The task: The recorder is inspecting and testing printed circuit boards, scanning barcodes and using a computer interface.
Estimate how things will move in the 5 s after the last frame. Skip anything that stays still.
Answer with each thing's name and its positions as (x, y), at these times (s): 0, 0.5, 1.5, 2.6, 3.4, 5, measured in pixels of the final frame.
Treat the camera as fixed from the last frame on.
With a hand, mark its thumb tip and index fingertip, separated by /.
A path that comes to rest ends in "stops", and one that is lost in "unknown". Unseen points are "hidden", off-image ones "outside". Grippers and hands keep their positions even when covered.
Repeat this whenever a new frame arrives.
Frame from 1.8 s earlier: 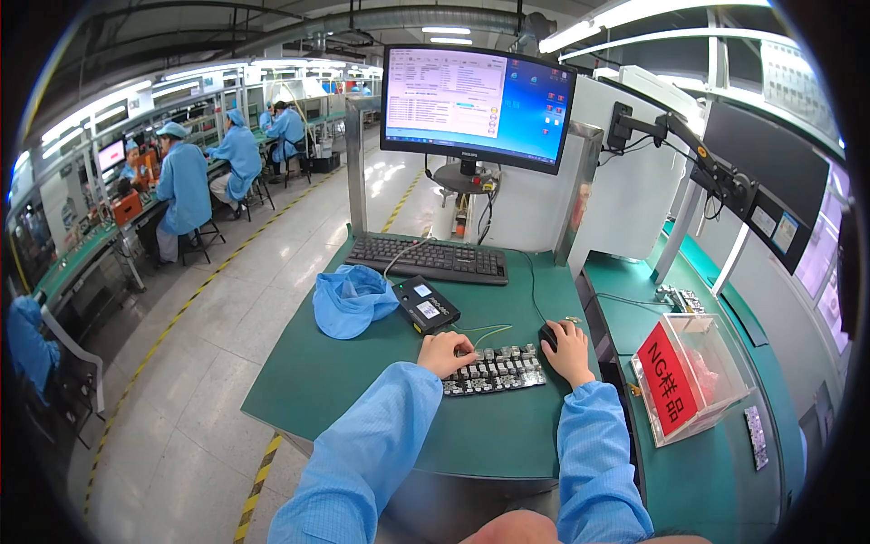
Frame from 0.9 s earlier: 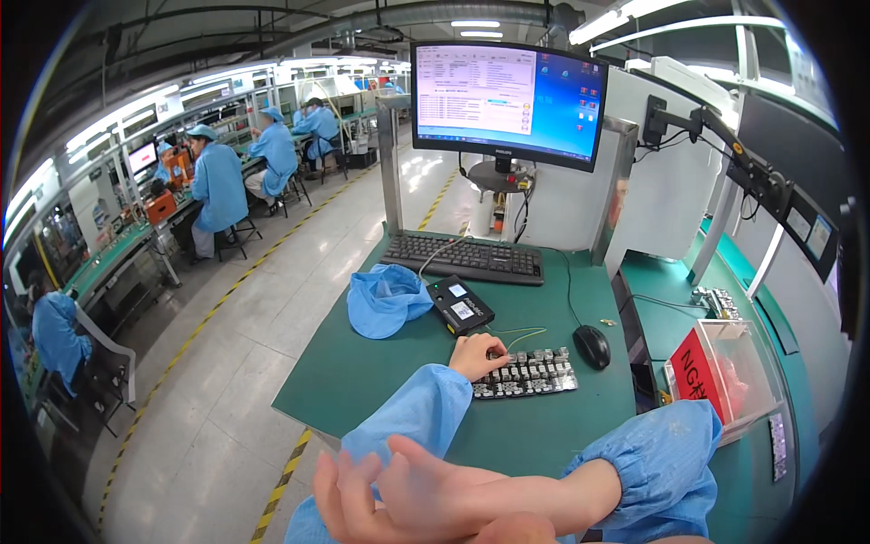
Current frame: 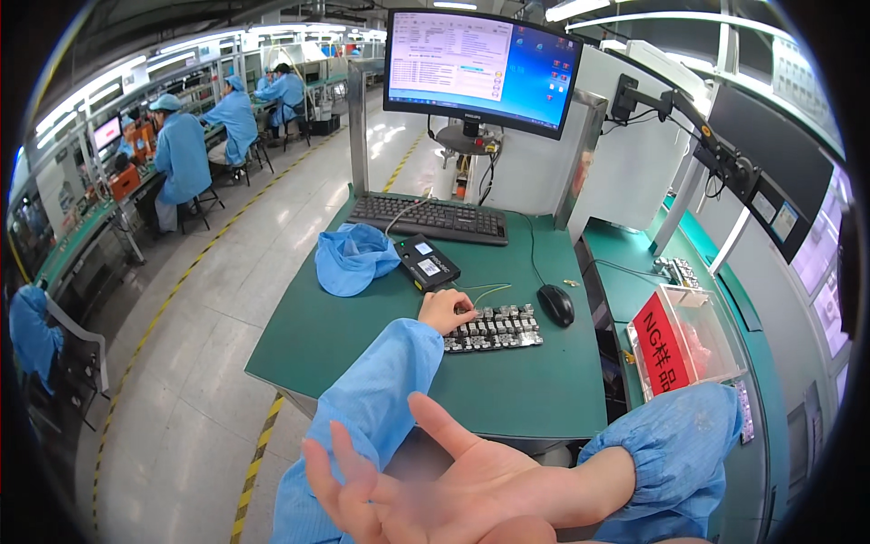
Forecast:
right hand: (418, 394)/(346, 431) (468, 337)/(461, 330) (548, 307)/(550, 288) stops

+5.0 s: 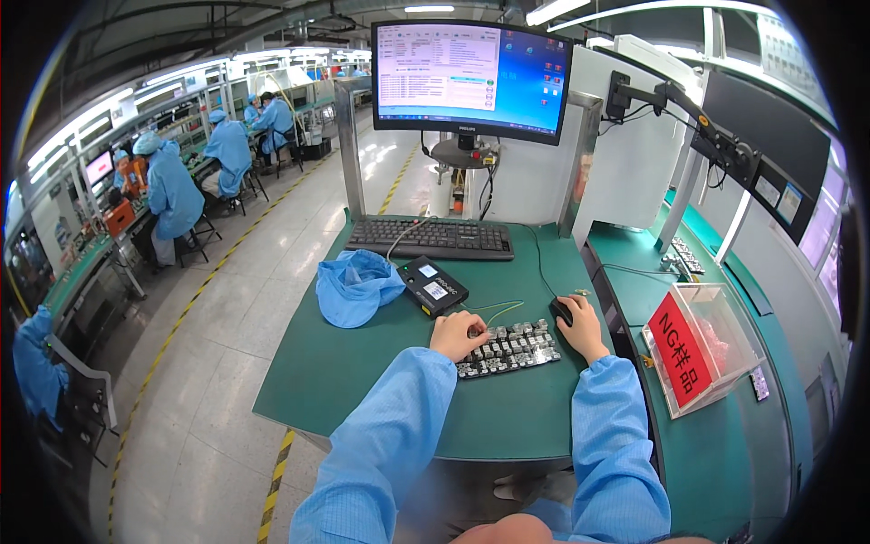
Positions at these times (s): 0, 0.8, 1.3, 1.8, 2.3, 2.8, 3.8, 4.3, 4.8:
thin yellow-green test probe cable: (508, 306) (513, 278) (519, 286) (523, 287) (523, 288) (521, 286) (524, 291) stops
left hand: (487, 338)/(480, 335) (501, 318)/(490, 315) (510, 327)/(504, 327) (510, 330)/(504, 329) (512, 332)/(505, 330) (509, 328)/(503, 325) (513, 340)/(507, 336) stops

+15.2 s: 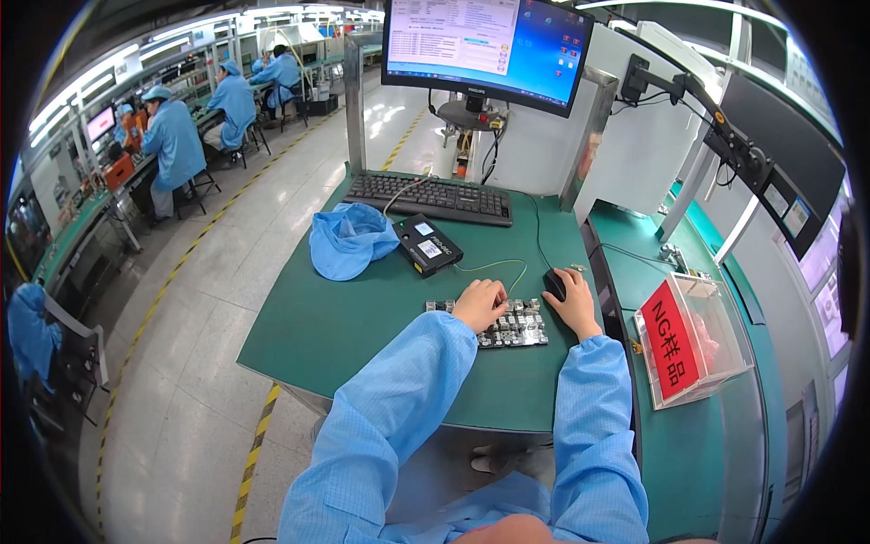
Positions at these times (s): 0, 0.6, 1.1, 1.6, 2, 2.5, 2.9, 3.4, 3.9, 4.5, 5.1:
thin yellow-green test probe cable: (523, 261) (522, 262) (522, 262) (522, 262) (522, 261) (522, 262) (522, 263) (523, 262) (522, 262) (524, 263) (445, 201)
left hand: (505, 306)/(499, 300) (505, 306)/(498, 301) (504, 307)/(499, 300) (503, 306)/(500, 299) (504, 307)/(501, 300) (504, 307)/(500, 300) (504, 307)/(500, 300) (505, 307)/(500, 301) (505, 308)/(501, 300) (504, 306)/(501, 300) (423, 237)/(418, 239)

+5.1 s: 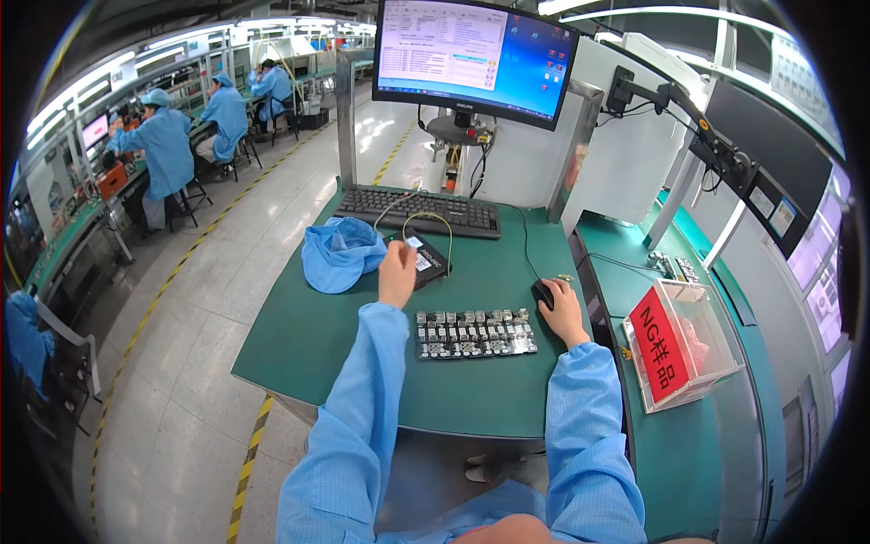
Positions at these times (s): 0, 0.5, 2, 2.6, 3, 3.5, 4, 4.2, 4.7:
thin yellow-green test probe cable: (435, 215) (431, 223) (445, 228) (442, 238) (440, 237) (432, 238) (432, 240) stops
left hand: (414, 250)/(409, 252) (411, 266)/(405, 272) (417, 261)/(419, 265) (438, 280)/(439, 285) (437, 280)/(436, 285) (431, 280)/(437, 280) (431, 282)/(438, 282) stops

